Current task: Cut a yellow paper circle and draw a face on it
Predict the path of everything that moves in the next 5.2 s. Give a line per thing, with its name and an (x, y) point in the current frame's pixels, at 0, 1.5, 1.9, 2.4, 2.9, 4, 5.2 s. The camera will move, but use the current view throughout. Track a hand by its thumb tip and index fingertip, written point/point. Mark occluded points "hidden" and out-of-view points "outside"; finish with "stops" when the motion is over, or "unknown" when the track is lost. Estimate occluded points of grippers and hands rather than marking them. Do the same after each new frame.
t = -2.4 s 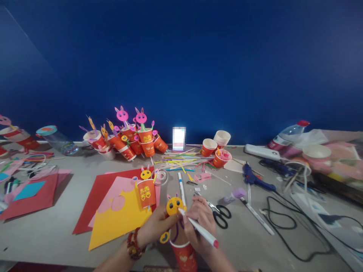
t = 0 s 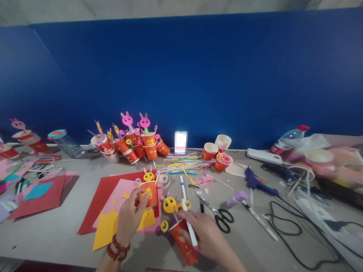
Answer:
white marker with red end: (191, 230) (182, 227) (202, 219) (180, 221) (186, 216) (185, 218) (190, 214)
red cup with yellow bunny on purple straws: (183, 238) (170, 227) (169, 225) (171, 220) (175, 214) (177, 220) (181, 213)
red cup with yellow bunny on yellow straws: (149, 194) (156, 204) (157, 208) (156, 210) (155, 213) (165, 208) (168, 201)
left hand: (148, 196)/(145, 195) (147, 216)/(149, 216) (146, 222)/(148, 220) (144, 222)/(146, 220) (148, 228)/(151, 228) (153, 217)/(153, 222) (152, 211)/(144, 192)
right hand: (184, 227)/(178, 215) (176, 228)/(168, 220) (181, 225)/(191, 207) (167, 231)/(177, 206) (172, 225)/(181, 205) (172, 228)/(178, 206) (176, 220)/(186, 201)

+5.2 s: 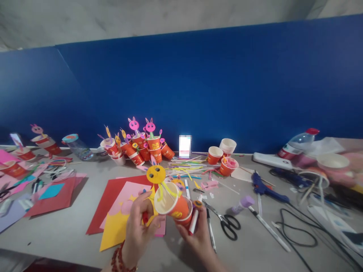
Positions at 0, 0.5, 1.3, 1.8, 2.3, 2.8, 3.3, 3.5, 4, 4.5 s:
red cup with yellow bunny on yellow straws: (173, 202) (162, 196) (175, 204) (177, 203) (181, 205) (181, 206) (178, 203) (175, 201) (170, 205) (170, 206)
left hand: (158, 212)/(150, 193) (147, 202)/(149, 202) (166, 216)/(166, 216) (166, 208)/(163, 214) (169, 210)/(168, 216) (172, 212)/(171, 216) (165, 213)/(163, 193) (163, 217)/(158, 198) (157, 214)/(159, 213) (163, 216)/(160, 216)

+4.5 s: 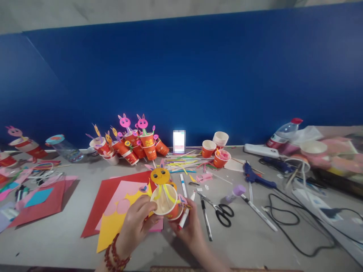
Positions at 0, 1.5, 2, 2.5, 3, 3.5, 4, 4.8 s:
white marker with red end: (186, 213) hidden (186, 196) (185, 207) (183, 206) (182, 201) (179, 199) (177, 199)
red cup with yellow bunny on purple straws: (177, 215) (178, 218) (179, 218) (176, 209) (173, 209) (173, 203) (170, 201) (167, 202)
red cup with yellow bunny on yellow straws: (166, 202) (169, 200) (167, 201) (164, 198) (165, 197) (164, 192) (162, 190) (159, 189)
left hand: (159, 212)/(156, 212) (162, 209)/(160, 212) (158, 209)/(157, 212) (157, 207)/(157, 210) (159, 202)/(157, 208) (152, 197)/(154, 201) (155, 196)/(155, 192) (153, 196)/(154, 191)

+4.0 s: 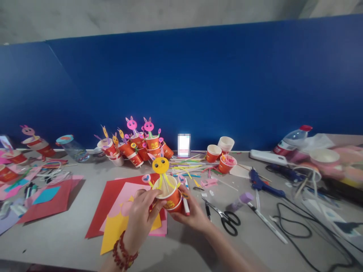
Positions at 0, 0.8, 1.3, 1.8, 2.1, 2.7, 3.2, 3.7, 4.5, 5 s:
white marker with red end: (185, 204) (182, 204) (183, 207) (190, 196) (226, 185) (206, 197) (200, 203) (207, 206) (218, 212) (217, 217)
red cup with yellow bunny on purple straws: (176, 206) (173, 206) (173, 209) (181, 196) (206, 176) (186, 192) (182, 199) (189, 201) (195, 202) (195, 203)
red cup with yellow bunny on yellow straws: (168, 193) (167, 193) (169, 195) (163, 188) (168, 198) (176, 216) (173, 241) (177, 235) (178, 221) (179, 220)
left hand: (161, 199)/(161, 195) (160, 199)/(161, 194) (163, 197)/(162, 198) (154, 200)/(158, 202) (162, 205)/(162, 210) (174, 214)/(173, 215) (173, 225)/(166, 205) (179, 244)/(173, 227) (180, 228)/(173, 206) (180, 227)/(172, 205)
right hand: (174, 214)/(177, 185) (169, 215)/(175, 185) (169, 216)/(176, 187) (178, 201)/(184, 179) (210, 178)/(221, 163) (192, 195)/(201, 175) (186, 201)/(195, 182) (193, 202)/(201, 186) (201, 206)/(210, 189) (198, 209)/(210, 190)

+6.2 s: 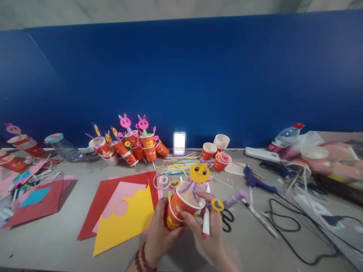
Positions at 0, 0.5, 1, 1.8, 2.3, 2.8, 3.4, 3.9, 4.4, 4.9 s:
white marker with red end: (206, 218) (204, 215) (198, 212) (190, 208) (193, 208) (194, 214) (192, 216) (192, 215) (193, 216) (198, 220)
red cup with yellow bunny on purple straws: (185, 202) (183, 201) (168, 190) (136, 186) (131, 182) (131, 179) stops
red cup with yellow bunny on yellow straws: (173, 216) (173, 214) (164, 208) (125, 199) (121, 197) stops
red cup with pink bunny on purple straws: (131, 138) (131, 138) (131, 138) (131, 138) (131, 138) (131, 138) (132, 139) (132, 135) (118, 127) (176, 218)
left hand: (179, 223)/(168, 201) (180, 220)/(166, 199) (168, 209)/(160, 193) (130, 201)/(127, 196) (123, 187)/(123, 184) (108, 160)/(112, 159) (129, 137)/(131, 135) (128, 134)/(129, 134) (109, 133)/(112, 129) (167, 217)/(174, 215)

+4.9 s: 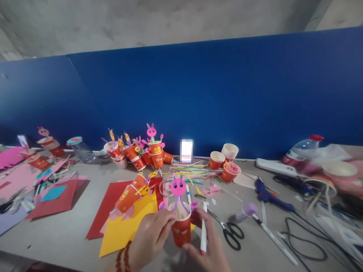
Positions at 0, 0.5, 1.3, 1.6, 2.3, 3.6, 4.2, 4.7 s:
white marker with red end: (204, 230) (207, 229) (212, 226) (199, 217) (198, 223) stops
red cup with pink bunny on purple straws: (181, 225) (184, 235) (189, 249) stops
left hand: (172, 224)/(180, 222) (162, 203)/(164, 205) (183, 211)/(181, 215) stops

